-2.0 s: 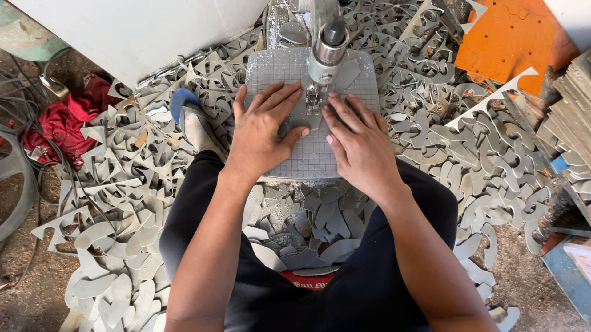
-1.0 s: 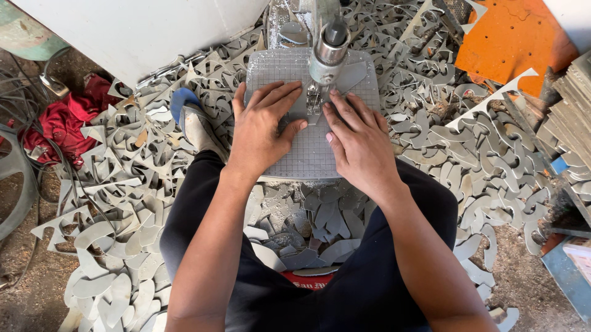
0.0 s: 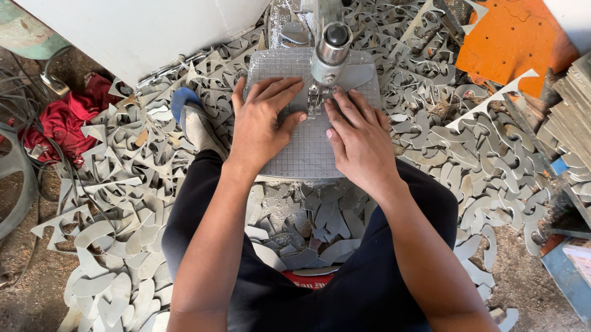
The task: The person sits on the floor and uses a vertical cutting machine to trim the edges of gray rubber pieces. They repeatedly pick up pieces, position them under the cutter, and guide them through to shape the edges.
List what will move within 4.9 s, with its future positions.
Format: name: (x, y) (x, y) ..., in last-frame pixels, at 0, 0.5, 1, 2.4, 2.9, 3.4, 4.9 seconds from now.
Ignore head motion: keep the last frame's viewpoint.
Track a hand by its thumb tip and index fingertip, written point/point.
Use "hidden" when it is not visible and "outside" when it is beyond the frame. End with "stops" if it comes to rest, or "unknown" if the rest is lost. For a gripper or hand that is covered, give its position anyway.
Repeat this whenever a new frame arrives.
curved gray rubber piece: (316, 91) (320, 86) (322, 84) (317, 160) hidden hidden hidden
left hand: (304, 120)/(302, 84) (303, 115)/(307, 92) (305, 111)/(310, 88) (296, 168)/(301, 156) (309, 245)/(317, 237) (323, 240)/(319, 238) (309, 146)/(309, 124)
right hand: (332, 131)/(329, 104) (332, 130)/(330, 102) (332, 128)/(331, 100) (341, 183)/(337, 160) (363, 215)/(358, 207) (340, 224)/(350, 222) (362, 174)/(354, 150)

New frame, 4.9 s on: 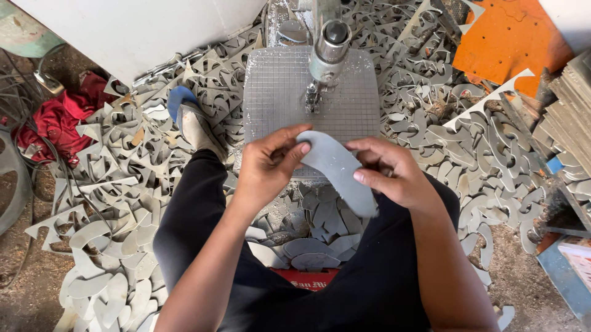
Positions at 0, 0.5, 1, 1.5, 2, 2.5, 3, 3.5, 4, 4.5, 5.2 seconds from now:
curved gray rubber piece: (340, 166) (336, 144) (323, 130) (326, 137) (328, 137) (325, 137) (321, 130) (317, 127) (315, 124) stops
left hand: (307, 145)/(307, 122) (317, 166)/(315, 149) (299, 147)/(296, 130) (304, 151)/(293, 129) (307, 153)/(297, 132) (305, 153)/(295, 130) (305, 150)/(290, 127) (302, 145)/(287, 122) (303, 142)/(288, 121) (302, 141)/(287, 118) (299, 137)/(286, 117)
right hand: (360, 172)/(352, 149) (360, 153)/(361, 154) (345, 143)/(347, 125) (349, 147)/(356, 121) (320, 135)/(364, 107) (337, 113)/(361, 108) (336, 141)/(357, 103) (330, 142)/(349, 101) (329, 137)/(349, 97) stops

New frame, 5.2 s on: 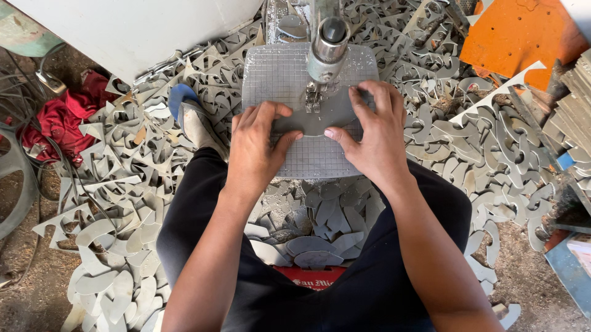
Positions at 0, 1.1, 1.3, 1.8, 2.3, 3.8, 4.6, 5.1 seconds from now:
left hand: (300, 136)/(286, 116) (291, 125)/(290, 108) (290, 121)/(284, 107) (317, 131)/(280, 95) (325, 126)/(282, 82) (323, 144)/(299, 88) (311, 139)/(304, 84) (309, 131)/(299, 100)
right hand: (328, 133)/(354, 94) (344, 131)/(356, 113) (342, 132)/(356, 116) (334, 136)/(350, 125) (342, 141)/(348, 128) (326, 154)/(344, 131) (309, 151)/(336, 120) (306, 146)/(332, 106)

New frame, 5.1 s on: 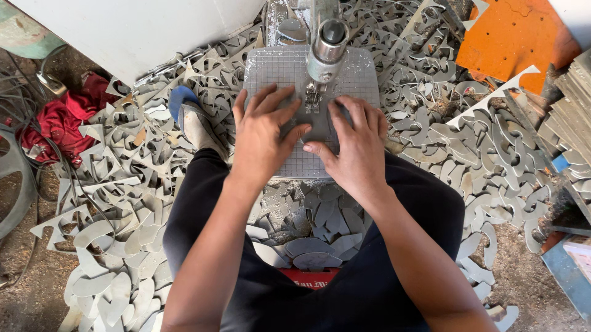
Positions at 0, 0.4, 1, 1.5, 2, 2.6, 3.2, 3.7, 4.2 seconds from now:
curved gray rubber piece: (312, 123) (313, 123) (312, 121) (312, 117) (312, 112) (313, 106) (315, 100) (316, 95) (318, 91)
left hand: (308, 133)/(299, 102) (308, 137)/(298, 102) (307, 143)/(297, 98) (303, 140)/(297, 94) (301, 135)/(296, 94) (299, 128)/(294, 93) (300, 123)/(293, 91) (298, 118)/(303, 96) (298, 113)/(303, 92)
right hand: (305, 147)/(331, 107) (304, 148)/(327, 108) (315, 155)/(330, 109) (315, 151)/(330, 107) (315, 147)/(329, 106) (314, 144)/(330, 103) (315, 140)/(331, 100) stops

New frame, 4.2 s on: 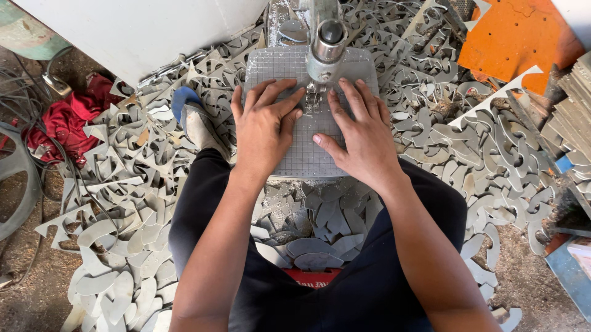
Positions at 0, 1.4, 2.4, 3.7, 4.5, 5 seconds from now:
curved gray rubber piece: (319, 91) (321, 82) (290, 125) hidden hidden hidden
left hand: (299, 114)/(304, 93) (300, 106)/(306, 82) (309, 181)/(301, 171) (310, 245)/(312, 239) (325, 236)/(327, 226) (299, 143)/(299, 126)
right hand: (316, 138)/(334, 96) (318, 129)/(336, 91) (327, 175)/(337, 141) (343, 234)/(353, 224) (347, 216)/(356, 213) (356, 142)/(345, 151)

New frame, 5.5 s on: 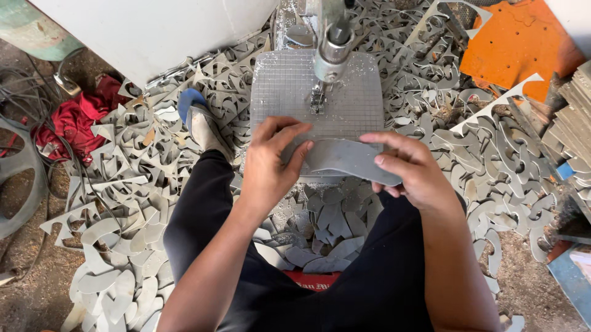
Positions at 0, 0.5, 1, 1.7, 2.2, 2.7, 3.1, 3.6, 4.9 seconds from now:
curved gray rubber piece: (344, 156) (345, 150) (328, 142) (328, 127) (326, 124) stops
left hand: (307, 144)/(308, 129) (348, 199)/(332, 155) (306, 166)/(304, 140) (308, 144)/(302, 125) (308, 142)/(301, 123) (308, 141)/(302, 122) (307, 140)/(302, 122) (304, 136)/(301, 118) (296, 121)/(297, 99)
right hand: (376, 160)/(362, 141) (354, 181)/(346, 165) (363, 154)/(362, 149) (354, 139)/(359, 122) (352, 134)/(357, 119) (353, 133)/(357, 117) (352, 133)/(357, 117) (349, 133)/(358, 119) (346, 141)/(351, 133)

